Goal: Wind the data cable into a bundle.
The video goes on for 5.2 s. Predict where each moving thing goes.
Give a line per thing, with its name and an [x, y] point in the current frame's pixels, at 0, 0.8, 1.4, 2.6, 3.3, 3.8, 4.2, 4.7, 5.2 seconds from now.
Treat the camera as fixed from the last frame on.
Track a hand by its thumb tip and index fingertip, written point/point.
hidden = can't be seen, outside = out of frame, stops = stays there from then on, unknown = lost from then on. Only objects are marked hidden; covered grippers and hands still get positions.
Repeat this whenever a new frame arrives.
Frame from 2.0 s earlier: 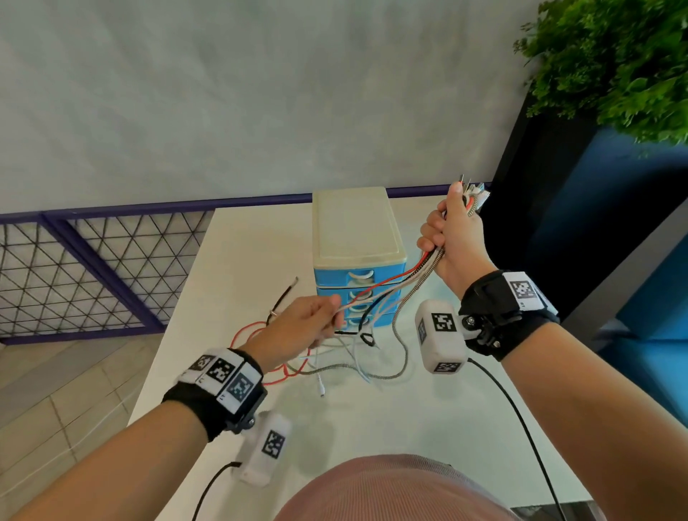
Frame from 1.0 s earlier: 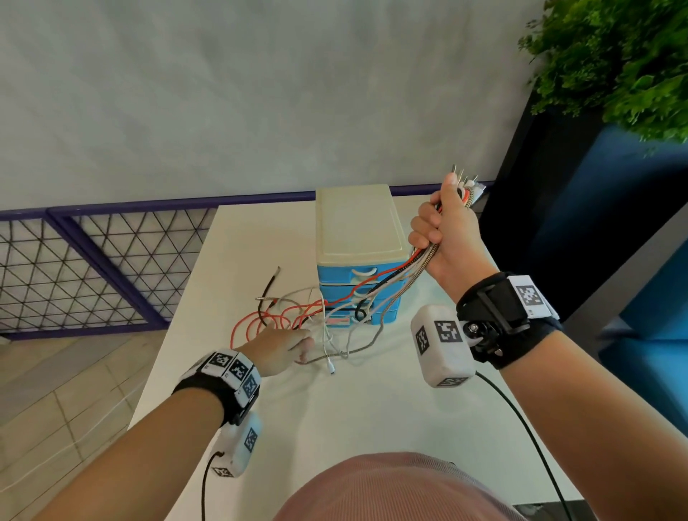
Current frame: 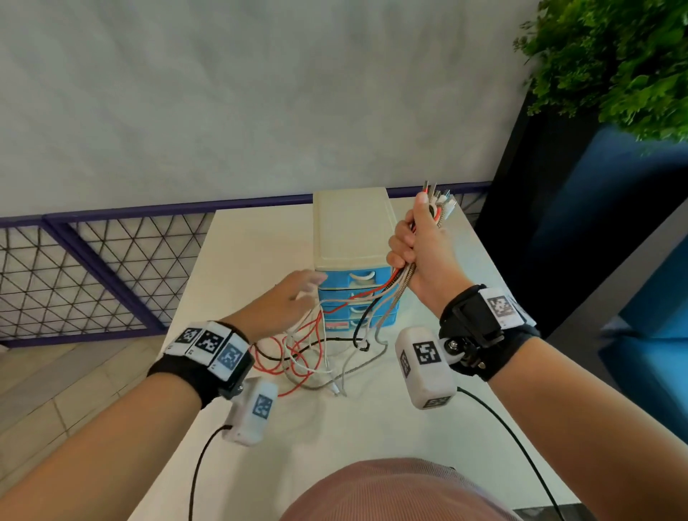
bunch of red, white, grey and black data cables: [391, 286] [402, 272] [395, 293] [385, 205] [390, 245] [380, 243] [396, 240] [429, 218] [416, 219]
left hand: [316, 294]/[329, 278] [369, 273]/[362, 312] [379, 276]/[369, 276] [338, 162]/[335, 192] [338, 243]/[339, 263] [324, 207]/[329, 230] [329, 253]/[345, 275] [298, 280]/[313, 291] [261, 306]/[271, 311]
right hand: [421, 192]/[411, 223] [449, 174]/[434, 200] [368, 250]/[352, 275] [353, 184]/[352, 199] [363, 227]/[366, 240] [349, 221]/[351, 236] [370, 214]/[374, 229] [413, 193]/[414, 205] [396, 191]/[397, 205]

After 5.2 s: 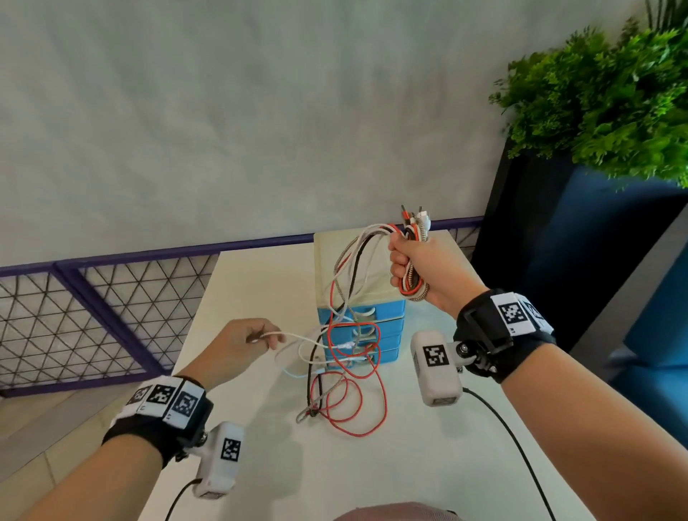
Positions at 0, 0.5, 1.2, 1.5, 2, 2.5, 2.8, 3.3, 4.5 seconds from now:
bunch of red, white, grey and black data cables: [411, 258] [418, 259] [392, 264] [394, 255] [425, 239] [401, 260] [378, 276] [397, 267] [375, 277]
left hand: [266, 346]/[276, 351] [241, 329]/[245, 338] [287, 342]/[294, 335] [315, 351]/[311, 354] [274, 374]/[264, 379] [314, 331]/[296, 305] [356, 272]/[347, 252] [317, 265]/[320, 300] [381, 277]/[369, 271]
right hand: [391, 233]/[392, 246] [402, 232]/[402, 246] [365, 236]/[367, 251] [367, 224]/[368, 239] [406, 204]/[406, 217] [375, 230]/[378, 243] [343, 256]/[347, 275] [367, 241]/[369, 256] [353, 241]/[341, 271]

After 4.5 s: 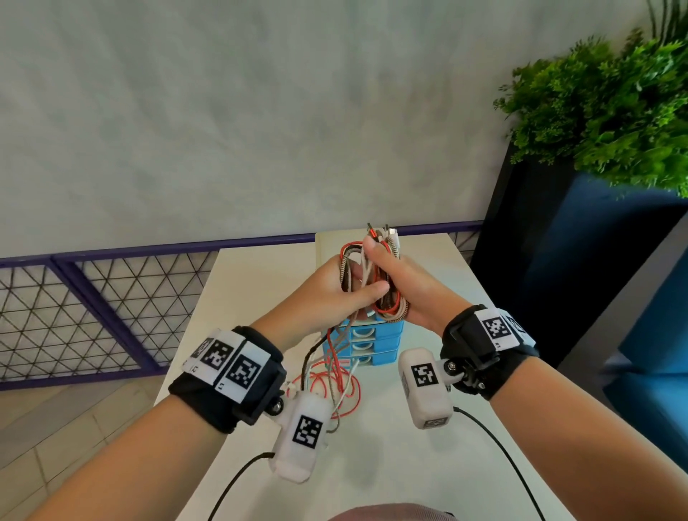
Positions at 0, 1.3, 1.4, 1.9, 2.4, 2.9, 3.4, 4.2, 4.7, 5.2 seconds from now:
bunch of red, white, grey and black data cables: [378, 277] [380, 288] [380, 290] [386, 286] [376, 279] [387, 288] [386, 290] [415, 280] [382, 314] [379, 320]
left hand: [385, 277]/[373, 271] [324, 276]/[325, 300] [321, 260]/[319, 301] [349, 282]/[350, 307] [367, 307]/[365, 298] [396, 317]/[381, 353] [400, 332]/[388, 352] [339, 318]/[333, 345] [355, 302]/[342, 313] [354, 301]/[340, 294]
right hand: [357, 241]/[345, 271] [350, 272]/[349, 282] [349, 273]/[350, 283] [364, 247]/[364, 272] [342, 271]/[347, 293] [376, 246]/[375, 269] [384, 231]/[381, 268] [403, 246]/[410, 261] [355, 287]/[345, 306] [347, 309]/[342, 314]

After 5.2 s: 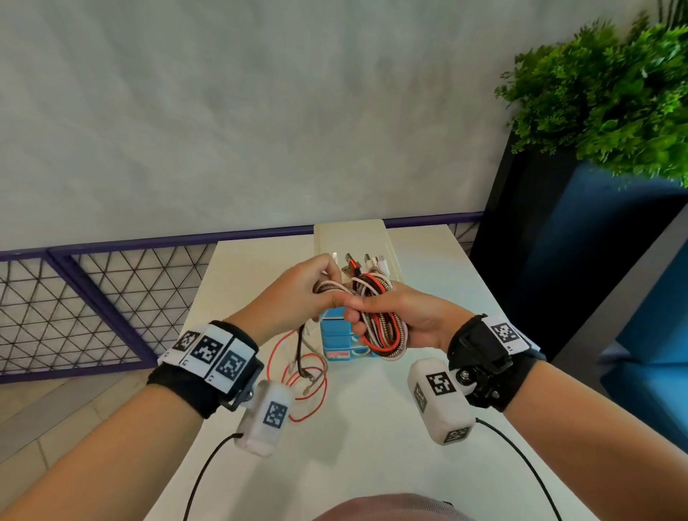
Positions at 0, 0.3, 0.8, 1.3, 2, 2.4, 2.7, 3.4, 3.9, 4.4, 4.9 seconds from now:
bunch of red, white, grey and black data cables: [378, 313] [395, 286] [400, 273] [401, 262] [404, 266] [382, 285] [392, 289] [388, 286] [381, 283] [389, 275] [392, 272]
left hand: [354, 293]/[339, 286] [332, 303]/[323, 320] [316, 351]/[320, 351] [304, 361]/[303, 367] [282, 374]/[287, 374] [316, 261]/[331, 264] [350, 271]/[342, 302] [368, 276]/[361, 301] [385, 287]/[377, 279] [386, 301]/[373, 290] [387, 337]/[376, 352]
right hand: [346, 301]/[341, 307] [365, 272]/[361, 265] [374, 252]/[375, 246] [378, 239]/[383, 236] [378, 246]/[383, 242] [348, 272]/[343, 266] [357, 278]/[350, 272] [372, 243]/[360, 269] [370, 239]/[356, 274] [368, 261]/[371, 268] [381, 239]/[372, 240]

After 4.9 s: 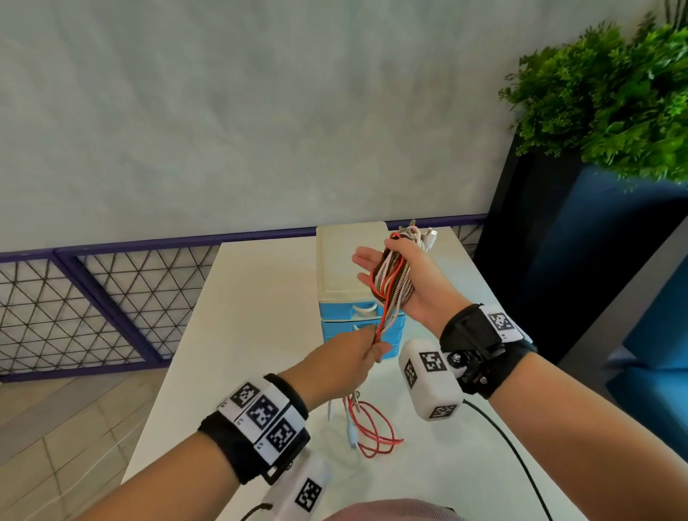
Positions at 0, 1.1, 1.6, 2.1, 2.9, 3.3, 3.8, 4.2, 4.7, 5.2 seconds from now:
bunch of red, white, grey and black data cables: [393, 275] [415, 277] [385, 316] [379, 330] [383, 314] [378, 292] [389, 276] [387, 276] [422, 252] [394, 289]
left hand: [388, 341]/[377, 355] [342, 312]/[362, 351] [348, 316]/[345, 320] [361, 303]/[352, 289] [329, 280]/[331, 307] [366, 268]/[355, 279] [386, 275]/[380, 277] [378, 292]/[379, 276] [373, 324]/[382, 353] [349, 291]/[349, 291]
right hand: [383, 242]/[374, 243] [390, 246]/[402, 251] [354, 297]/[367, 302] [354, 306]/[336, 310] [356, 295]/[360, 301] [368, 262]/[356, 274] [371, 244]/[368, 263] [358, 270]/[369, 273] [411, 234]/[413, 234] [363, 283]/[368, 273]

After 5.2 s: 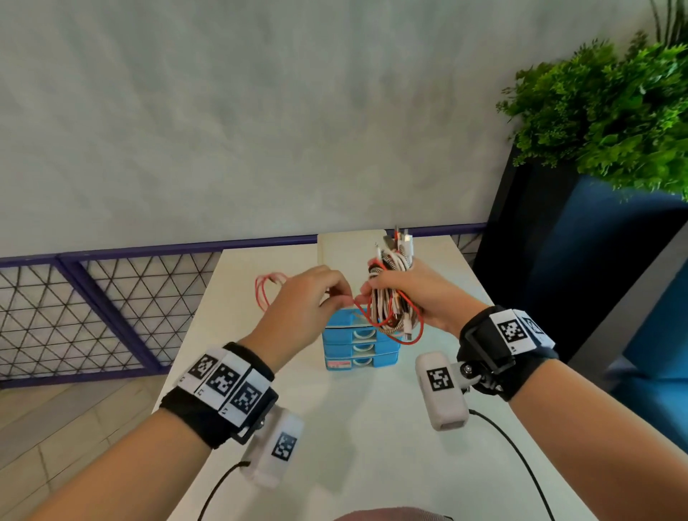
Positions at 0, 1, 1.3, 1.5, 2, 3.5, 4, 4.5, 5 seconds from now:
bunch of red, white, grey and black data cables: [393, 295] [388, 302] [381, 309] [382, 310] [428, 264] [387, 319] [385, 310] [393, 303] [408, 293]
left hand: [350, 297]/[350, 297] [367, 301]/[371, 305] [389, 311]/[378, 324] [389, 315]/[379, 331] [356, 365]/[351, 387] [317, 275]/[321, 292] [373, 299]/[379, 305] [378, 304]/[375, 323] [343, 346]/[343, 357]
right hand: [364, 288]/[368, 279] [367, 267]/[372, 282] [380, 258]/[359, 306] [355, 294]/[362, 297] [414, 246]/[416, 248] [367, 306]/[358, 297] [364, 273]/[369, 290] [374, 292]/[381, 284] [388, 280]/[390, 272]

